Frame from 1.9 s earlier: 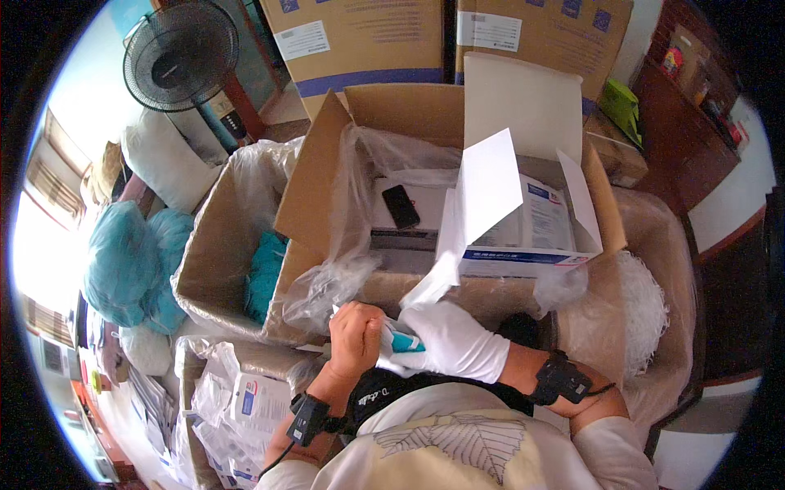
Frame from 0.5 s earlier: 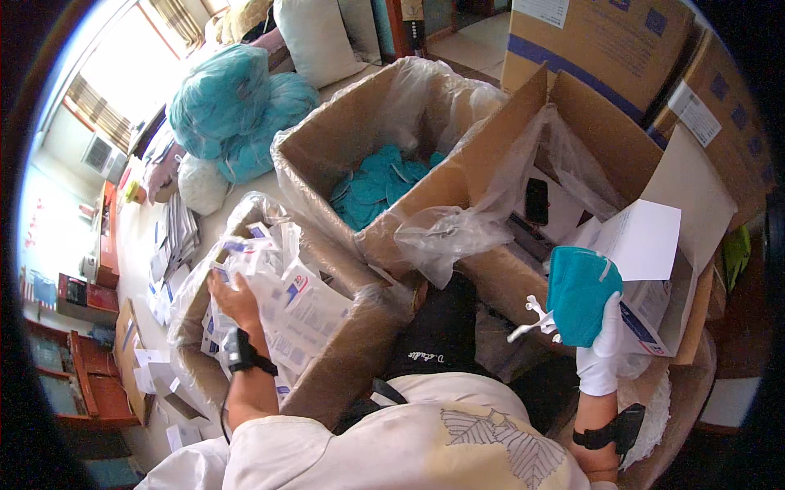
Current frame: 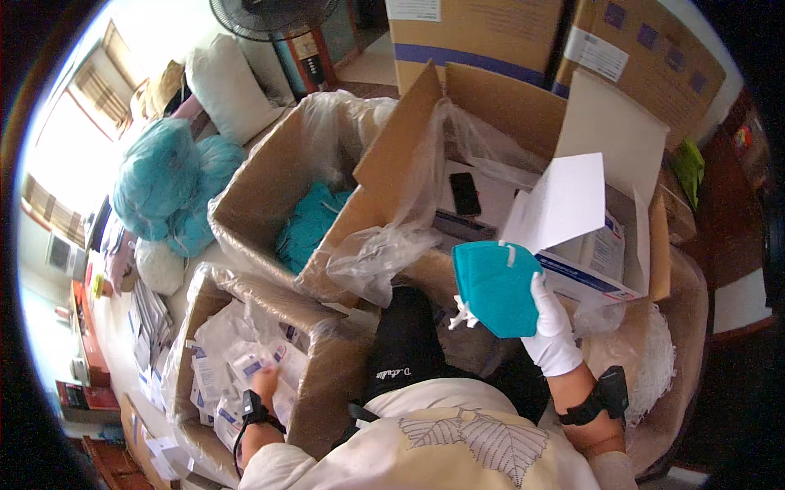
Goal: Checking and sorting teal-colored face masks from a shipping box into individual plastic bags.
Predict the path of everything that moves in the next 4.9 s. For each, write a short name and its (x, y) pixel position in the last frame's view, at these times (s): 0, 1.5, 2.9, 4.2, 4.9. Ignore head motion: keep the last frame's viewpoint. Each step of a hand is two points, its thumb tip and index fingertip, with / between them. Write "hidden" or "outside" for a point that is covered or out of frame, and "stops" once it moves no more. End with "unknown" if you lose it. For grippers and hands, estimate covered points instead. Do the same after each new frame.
teal face masks (stacked pair): (498, 287) (467, 321) (384, 351) (384, 398) (440, 320)
white printed mask pouch: (251, 364) (288, 346) hidden hidden hidden
bunch of white elastic straps: (464, 315) (509, 300) (457, 336) (426, 394) (467, 230)
left hand: (276, 371)/(274, 372) (442, 288)/(451, 292) (424, 309)/(412, 309) (436, 386)/(429, 381) (443, 210)/(451, 243)
right hand: (545, 273)/(515, 263) (476, 334)/(483, 307) (511, 346)/(508, 351) (568, 395)/(553, 392) (469, 295)/(430, 320)

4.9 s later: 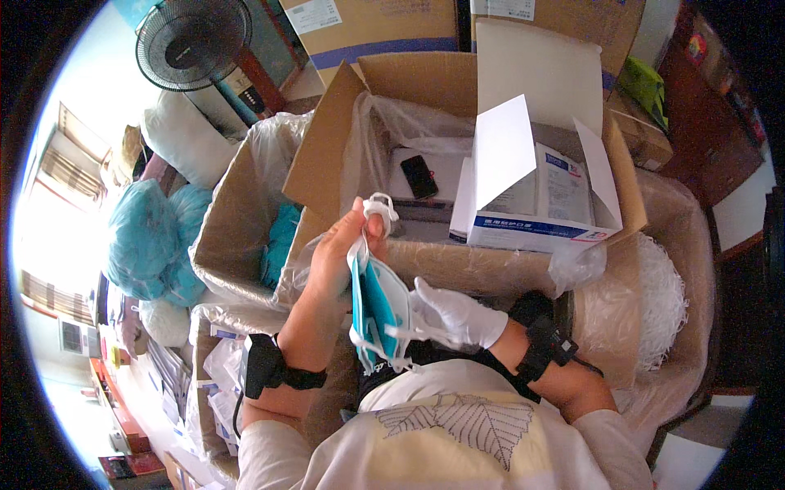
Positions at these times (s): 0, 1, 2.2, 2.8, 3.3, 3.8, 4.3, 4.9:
teal face masks (stacked pair): (375, 306) (356, 279) (319, 333) (371, 391) (373, 392) (378, 395) stops
bunch of white elastic straps: (380, 214) (381, 318) (374, 333) (422, 339) (424, 336) (424, 323) (429, 330) (434, 328)
left hand: (350, 202)/(369, 231) (313, 193)/(331, 208) (336, 284)/(326, 277) (425, 350)/(419, 367) (426, 340)/(427, 364) (433, 350)/(428, 344) (433, 344)/(430, 348) (439, 349)/(435, 344)
right hand: (417, 275)/(386, 308) (410, 352)/(385, 346) (413, 327)/(418, 332) (433, 348)/(436, 347) (432, 365)/(429, 344) (440, 346)/(448, 354) (440, 352)/(449, 348) (450, 350)/(457, 347)

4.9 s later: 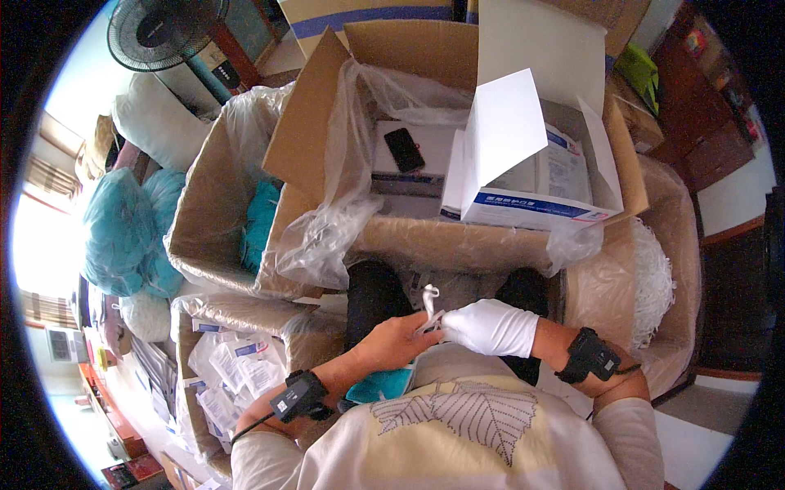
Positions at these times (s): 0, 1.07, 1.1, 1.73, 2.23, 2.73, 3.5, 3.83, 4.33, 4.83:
teal face masks (stacked pair): (380, 385) (375, 388) (372, 390) (381, 361) (407, 310) (417, 297) (392, 278) (377, 276) (347, 300) (364, 335)
bunch of white elastic straps: (430, 311) (444, 348) (445, 360) (390, 297) (393, 251) (432, 254) (419, 317) (425, 306) (463, 249) (401, 278)
left hand: (438, 334)/(432, 328) (446, 370)/(444, 379) (447, 374)/(445, 383) (384, 294)/(400, 301) (366, 243)/(374, 231) (397, 255)/(391, 276) (380, 213)/(366, 240) (367, 210)/(354, 236) (339, 216)/(374, 238) (395, 303)/(392, 281)
right hand: (450, 335)/(456, 330) (460, 376)/(466, 377) (467, 380)/(474, 380) (484, 311)/(478, 315) (424, 288)/(405, 289) (441, 266)/(430, 255) (423, 337)/(438, 351) (435, 318)/(444, 310) (454, 249)/(451, 239) (400, 297)/(388, 277)

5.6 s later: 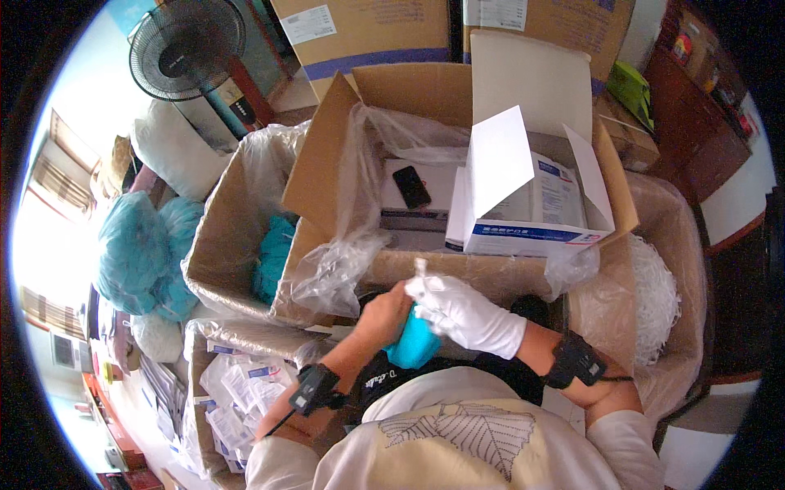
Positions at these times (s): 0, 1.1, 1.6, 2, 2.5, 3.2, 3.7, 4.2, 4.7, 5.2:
teal face masks (stacked pair): (413, 341) (276, 237) hidden hidden hidden hidden hidden hidden hidden hidden
bunch of white elastic straps: (420, 284) (428, 305) (463, 305) (644, 279) hidden hidden hidden hidden hidden hidden
white printed mask pouch: hidden hidden hidden (560, 196) (560, 196) (552, 193) (555, 192) (594, 192) (469, 255) (446, 339)
left hand: (412, 302)/(411, 294) (430, 317)/(425, 274) (469, 313)/(473, 308) (546, 301)/(555, 286) (501, 247)/(511, 220) (497, 241)/(469, 193) (493, 235)/(463, 188) (503, 241)/(495, 203) (479, 275)/(455, 246) (446, 323)/(445, 314)
right hand: (427, 310)/(412, 306) (419, 300)/(409, 293) (505, 326)/(504, 284) (671, 285)/(668, 279) (620, 246)/(613, 232) (539, 213)/(560, 191) (550, 207)/(555, 187) (614, 232)/(611, 213) (474, 328)/(476, 289) (460, 320)/(475, 314)

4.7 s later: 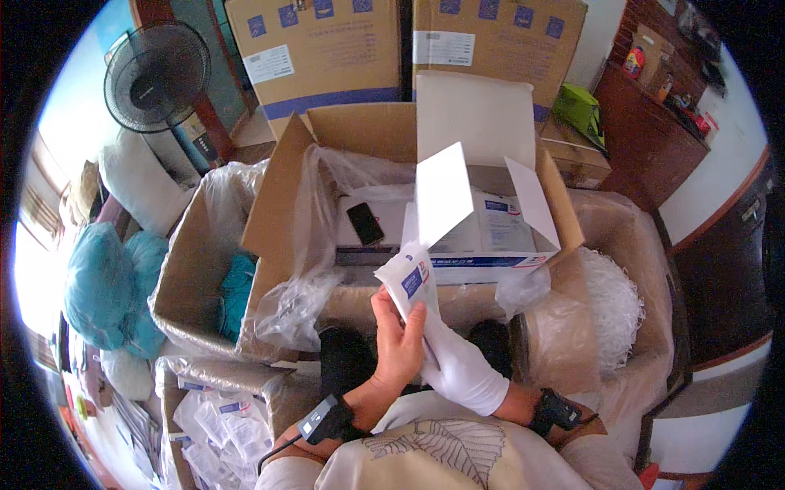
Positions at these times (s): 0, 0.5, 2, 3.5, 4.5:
white printed mask pouch: (411, 288) (396, 368) (376, 350) (349, 353) (344, 369)
teal face mask: hidden hidden (416, 265) (411, 381) (409, 388)
left hand: (423, 306)/(399, 280) (397, 353)/(395, 344) (318, 307)/(322, 312) (336, 323)/(343, 324) (341, 330)/(345, 332)
right hand: (423, 355)/(421, 319) (408, 349)/(423, 342) (446, 265)/(435, 253) (384, 337)/(378, 327) (370, 365)/(361, 360)

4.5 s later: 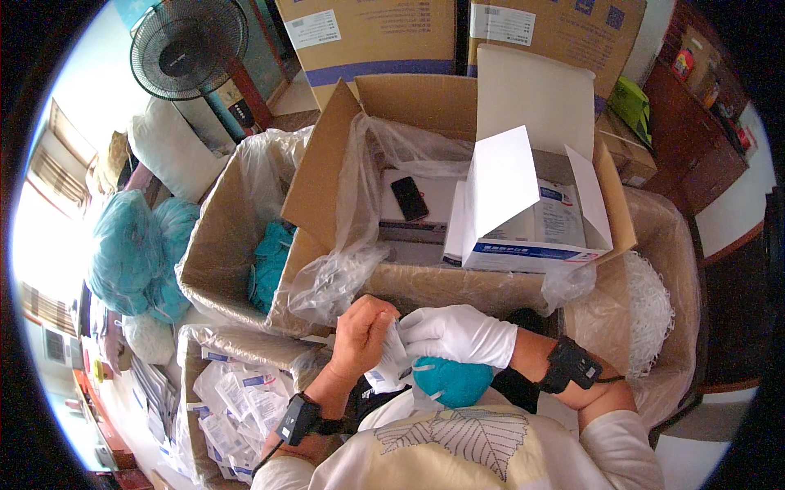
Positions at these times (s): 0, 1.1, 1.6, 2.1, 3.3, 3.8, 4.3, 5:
white printed mask pouch: (390, 358) (364, 370) (245, 363) (242, 393) hidden hidden hidden hidden
teal face mask: (451, 379) (429, 390) (487, 307) (433, 368) (439, 334) (430, 336) (377, 384) (405, 401)
teal face mask: hidden (371, 336) (457, 234) (388, 312) (436, 328) (428, 330) (375, 380) (402, 398)
left hand: (387, 312)/(390, 314) (343, 320)/(349, 325) (205, 364)/(209, 361) (357, 321)/(368, 301) (431, 315)/(436, 301) (437, 319)/(439, 286) (426, 355)/(416, 344) (442, 371)/(432, 370)
right hand: (415, 352)/(404, 345) (381, 346)/(385, 337) (486, 231)/(464, 233) (436, 291)/(427, 297) (460, 347)/(461, 338) (444, 341)/(446, 337) (473, 349)/(468, 354) (458, 368)/(459, 379)

